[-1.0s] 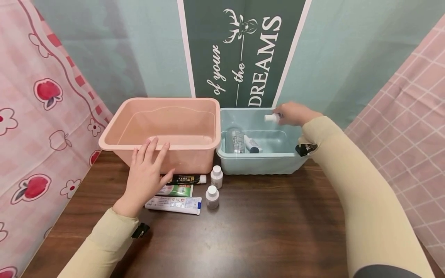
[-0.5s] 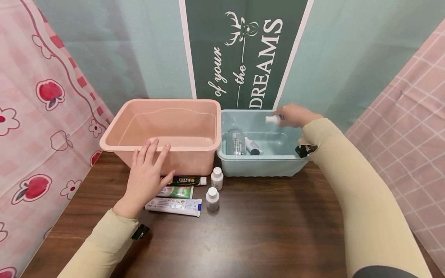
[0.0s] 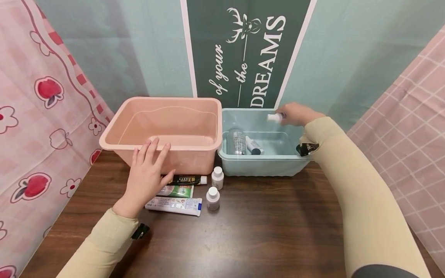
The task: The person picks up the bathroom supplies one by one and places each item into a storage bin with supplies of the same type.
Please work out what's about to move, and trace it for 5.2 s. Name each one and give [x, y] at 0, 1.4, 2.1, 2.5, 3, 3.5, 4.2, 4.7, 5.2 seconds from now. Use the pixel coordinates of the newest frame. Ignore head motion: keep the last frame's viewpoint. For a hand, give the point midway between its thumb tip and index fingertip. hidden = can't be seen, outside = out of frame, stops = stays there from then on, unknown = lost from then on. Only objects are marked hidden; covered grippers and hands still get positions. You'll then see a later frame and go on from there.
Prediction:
small clear bottle with white cap: [279, 118] [274, 127] [273, 129] [274, 130] [274, 132] [273, 138] [271, 142] stops
right hand: [284, 119] [280, 129] [280, 131] [281, 133] [280, 135] [280, 133] [280, 128] [279, 125] [280, 121]

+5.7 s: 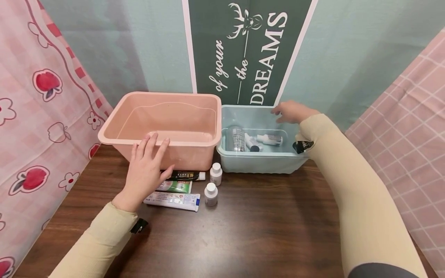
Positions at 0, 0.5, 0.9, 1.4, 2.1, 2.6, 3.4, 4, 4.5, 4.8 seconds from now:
right hand: [281, 118] [282, 121] [284, 122] [285, 127] [285, 130] [287, 133] [287, 136] [289, 138] stops

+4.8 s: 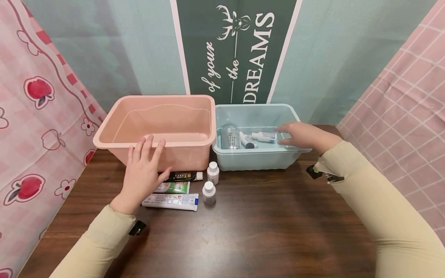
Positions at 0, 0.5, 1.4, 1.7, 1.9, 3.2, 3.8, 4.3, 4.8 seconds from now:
right hand: [283, 136] [284, 138] [285, 140] [285, 141] [285, 141] [287, 150] [287, 156] [288, 159] [287, 163]

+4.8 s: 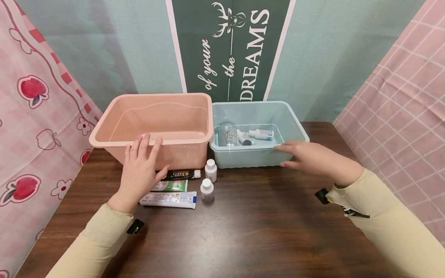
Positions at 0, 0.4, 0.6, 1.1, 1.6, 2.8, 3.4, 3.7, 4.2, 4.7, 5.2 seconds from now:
right hand: [283, 159] [281, 164] [280, 166] [278, 171] [275, 176] [270, 185] [269, 185] [268, 186] [265, 186] [264, 186] [260, 187]

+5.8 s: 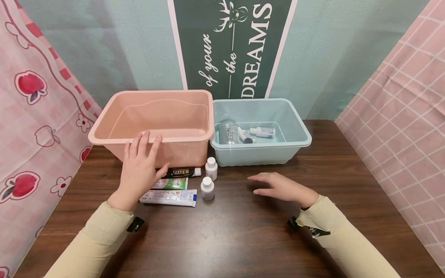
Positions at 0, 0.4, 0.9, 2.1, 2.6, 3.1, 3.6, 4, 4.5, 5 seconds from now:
small white pill bottle: [207, 188] [207, 188] [207, 188] [207, 188] [207, 188] [207, 189] [207, 189] [211, 188] [216, 184] [225, 183]
right hand: [256, 187] [252, 187] [245, 188] [224, 189] [217, 190] [212, 189] [209, 189] [210, 189] [216, 186] [226, 185]

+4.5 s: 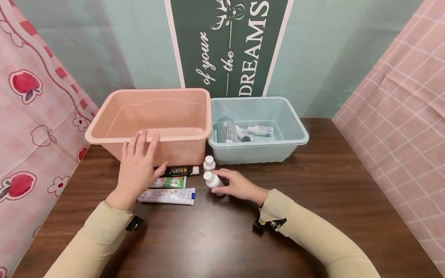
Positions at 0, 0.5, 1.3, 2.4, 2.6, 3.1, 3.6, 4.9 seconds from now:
small white pill bottle: [214, 183] [223, 181] [234, 181] [246, 180] [246, 179] [249, 179] [253, 177] [262, 173]
right hand: [214, 184] [224, 184] [235, 184] [247, 184] [248, 184] [252, 181] [258, 179] [267, 175]

